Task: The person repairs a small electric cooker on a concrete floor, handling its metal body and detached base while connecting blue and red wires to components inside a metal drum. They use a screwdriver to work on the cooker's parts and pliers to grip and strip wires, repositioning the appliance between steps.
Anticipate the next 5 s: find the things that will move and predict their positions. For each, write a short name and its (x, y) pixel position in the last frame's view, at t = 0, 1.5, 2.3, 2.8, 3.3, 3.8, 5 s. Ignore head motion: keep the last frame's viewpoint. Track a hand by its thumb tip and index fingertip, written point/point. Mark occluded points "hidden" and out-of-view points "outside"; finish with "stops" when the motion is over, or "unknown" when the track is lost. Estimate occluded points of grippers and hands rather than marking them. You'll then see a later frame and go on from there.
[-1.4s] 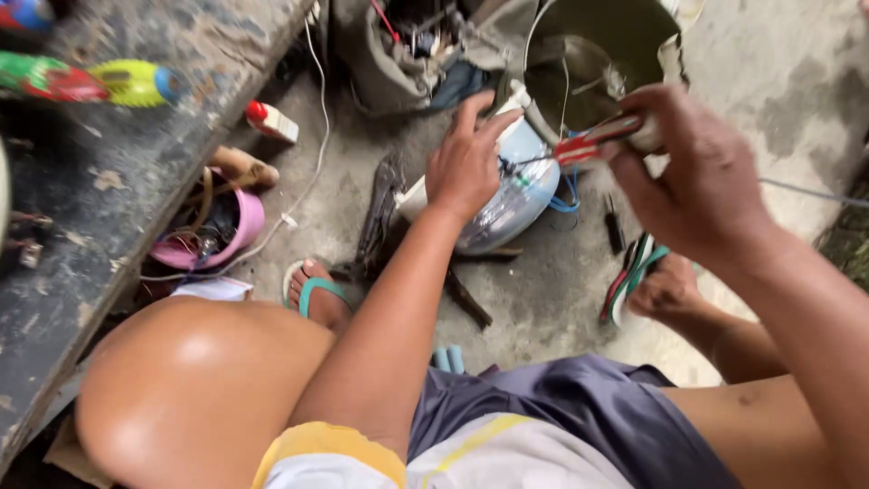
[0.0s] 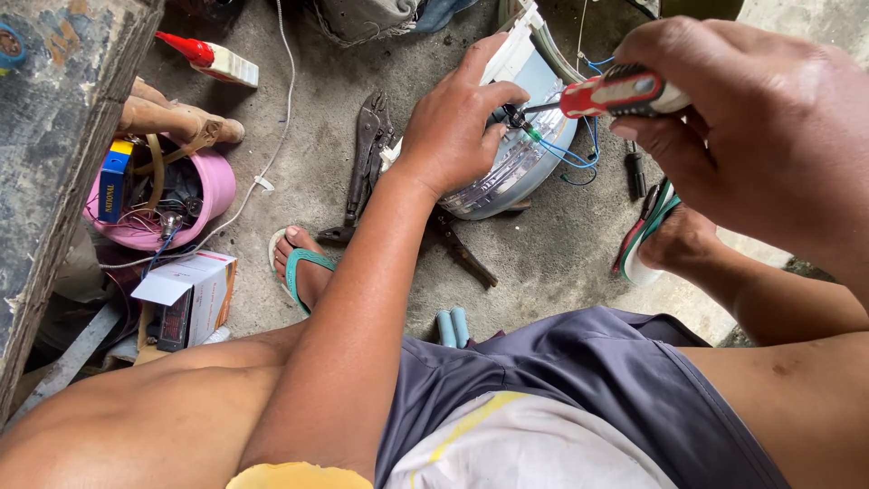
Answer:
red-handled screwdriver: (591, 98) (605, 93) (587, 89) (605, 92) (602, 119) (598, 111) (653, 106)
small thermostat with blue wires: (519, 122) (519, 120) (517, 117) (510, 121) (514, 139) (530, 155) (503, 137)
left hand: (502, 131)/(521, 104) (506, 131)/(522, 109) (505, 133)/(524, 110) (498, 135)/(519, 111) (511, 125)/(510, 109) (523, 130)/(500, 91) (528, 90)/(510, 95)
right hand: (621, 128)/(635, 55) (642, 108)/(637, 74) (626, 98)/(622, 56) (625, 117)/(641, 49) (626, 151)/(618, 89) (651, 137)/(616, 136) (710, 130)/(678, 105)

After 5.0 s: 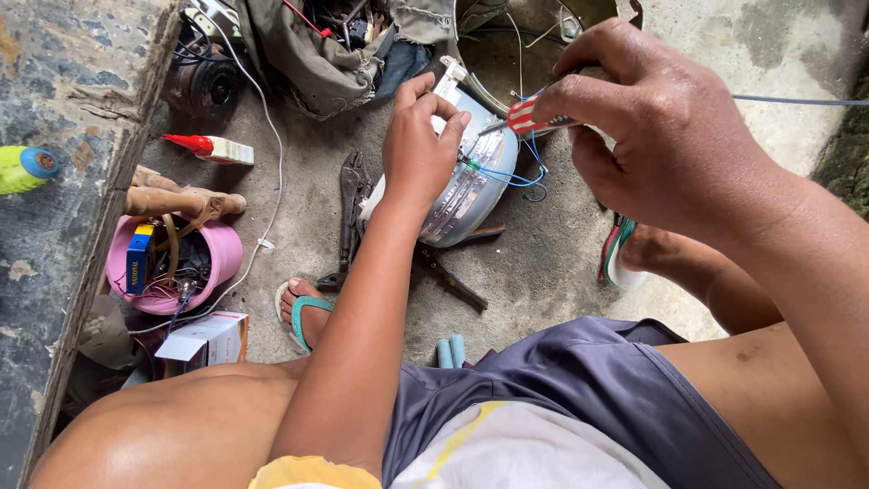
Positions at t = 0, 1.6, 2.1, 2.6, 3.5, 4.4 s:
red-handled screwdriver: (527, 117) (595, 59) (646, 36) (588, 53) (489, 99) (496, 98)
light blue cooker body with white rim: (459, 168) (484, 149) (484, 149) (484, 149) (459, 148) (463, 155)
small thermostat with blue wires: (464, 159) (518, 117) (518, 117) (518, 117) (479, 124) (484, 131)
left hand: (466, 116)/(452, 123) outside outside outside (445, 145)/(455, 105) (450, 144)/(448, 139)
right hand: (580, 127)/(542, 113) (642, 45)/(621, 28) (678, 49)/(657, 28) (634, 40)/(612, 10) (533, 112)/(510, 77) (537, 110)/(514, 74)

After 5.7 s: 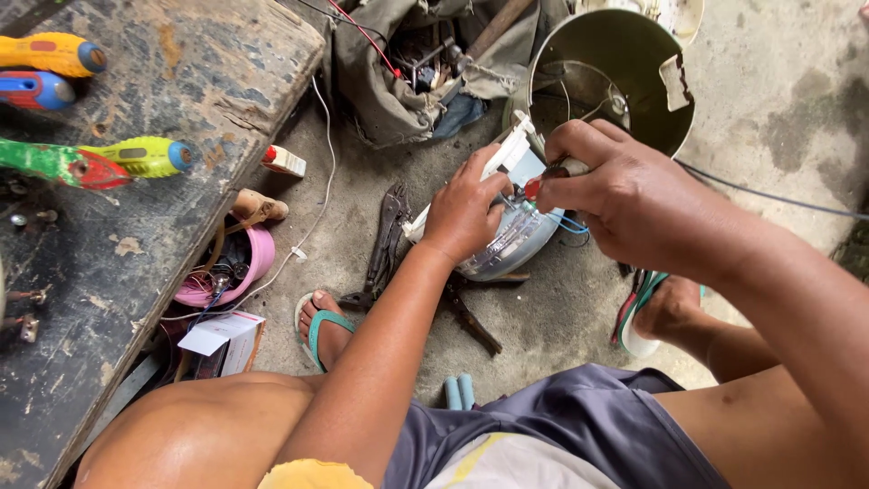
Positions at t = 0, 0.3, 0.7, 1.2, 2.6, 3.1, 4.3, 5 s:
red-handled screwdriver: (540, 186) (540, 181) (544, 191) (559, 192) (555, 184) (549, 191) (554, 200) (569, 194)
right hand: (577, 207)/(540, 189) (571, 185)/(554, 172) (574, 202)/(563, 174) (567, 199)/(596, 165) (565, 190)/(578, 155) (574, 202)/(566, 166) (605, 218)/(563, 209) (617, 216)/(574, 198)

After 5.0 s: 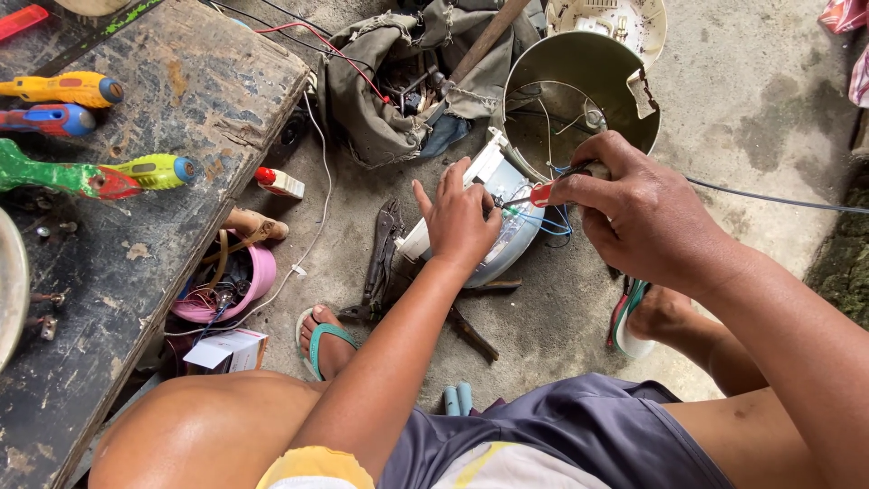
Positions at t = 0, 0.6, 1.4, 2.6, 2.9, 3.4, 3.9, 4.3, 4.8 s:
red-handled screwdriver: (545, 194) (554, 191) (549, 185) (528, 182) (550, 172) (614, 140) (684, 103) (729, 102) (827, 54)
light blue cooker body with white rim: (483, 219) (487, 221) (475, 242) stops
small thermostat with blue wires: (502, 208) (505, 206) (497, 200) (496, 211) (498, 214) (516, 160) (507, 145) (468, 151) (488, 189)
left hand: (493, 210)/(488, 213) (497, 202)/(488, 204) (32, 155)/(31, 146) (474, 205)/(480, 207) (472, 204)/(477, 205) (510, 170)/(500, 163) (496, 159)/(494, 155) (468, 169)/(458, 165) (492, 196)/(477, 186)
right hand: (591, 211)/(549, 197) (591, 204)/(547, 190) (596, 189)/(571, 169) (573, 199)/(529, 181) (588, 198)/(546, 182) (645, 169)/(618, 144) (706, 135)/(694, 103) (746, 119)/(748, 85) (859, 76)/outside

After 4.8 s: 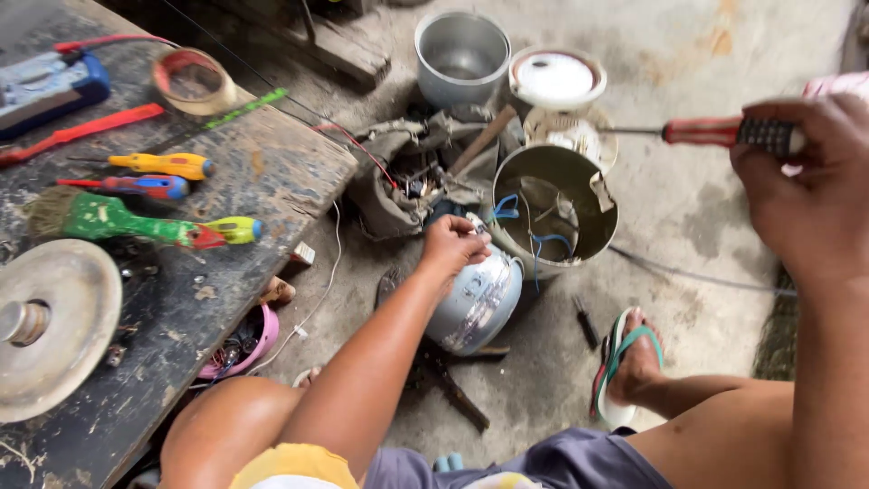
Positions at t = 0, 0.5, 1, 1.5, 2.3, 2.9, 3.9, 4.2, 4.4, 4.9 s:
red-handled screwdriver: (703, 132) (640, 276) (540, 311) (541, 292) stops
red-handled pliers: (600, 374) (600, 374) (600, 374) (612, 358) (611, 369) (680, 149) (588, 188) (586, 191) (585, 192) (571, 210)
small thermostat with blue wires: (482, 228) (481, 230) (480, 197) (516, 185) (546, 138) (571, 152) (555, 151) (538, 155) (530, 154) (517, 152)
left hand: (486, 234)/(473, 226) (485, 241)/(479, 222) (482, 210)/(471, 198) (514, 199)/(504, 191) (540, 147)/(533, 144) (555, 146)/(551, 143) (539, 142)/(528, 140) (514, 125)/(522, 140) (511, 124)/(522, 138) (501, 145)/(513, 163)
right hand: (737, 145)/(744, 122) (663, 265)/(654, 250) (557, 326)/(555, 314) (570, 330)/(575, 319) (610, 376)/(608, 384) (648, 162)/(646, 174) (570, 217)/(581, 210) (569, 216)/(578, 214) (564, 218)/(575, 216) (554, 229)/(563, 231)

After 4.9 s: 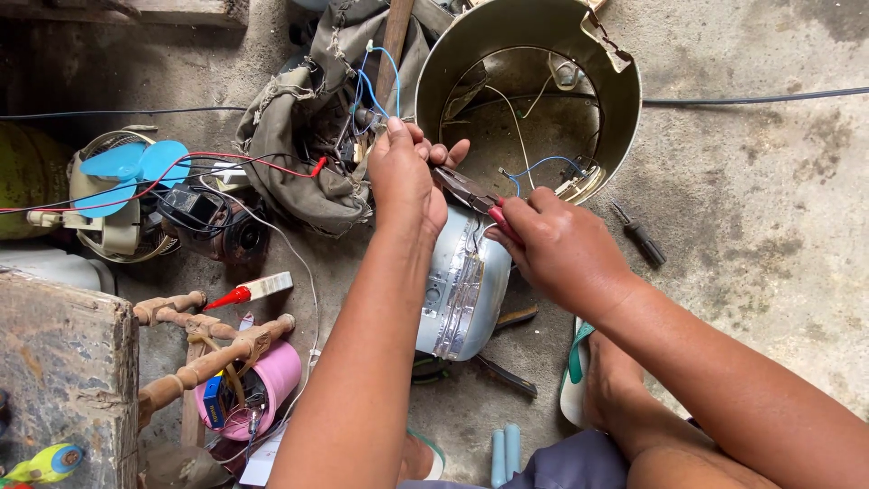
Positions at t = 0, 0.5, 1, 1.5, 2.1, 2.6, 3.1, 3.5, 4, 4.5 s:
red-handled pliers: (490, 209) (492, 211) (512, 215) (497, 206) (483, 208) (492, 222) (492, 228) (498, 231) (498, 222) (492, 224)
small thermostat with blue wires: (396, 130) (389, 129) (391, 163) (402, 170) (404, 172) (416, 172) (422, 174) (424, 175) (417, 187) (415, 193)
left hand: (385, 116)/(414, 132) (378, 117)/(409, 131) (347, 127)/(381, 135) (359, 134)/(394, 141) (360, 140)/(395, 144) (379, 144)/(420, 138) (391, 148)/(426, 161) (399, 159)/(434, 166) (421, 179)/(439, 183) (415, 180)/(430, 184)
right hand: (487, 232)/(510, 219) (489, 229)/(511, 224) (514, 240)/(531, 226) (505, 242)/(514, 211) (492, 237)/(504, 214) (495, 244)/(511, 231) (491, 254)/(503, 238) (500, 250)/(507, 227) (504, 247)/(523, 235) (499, 249)/(511, 231)

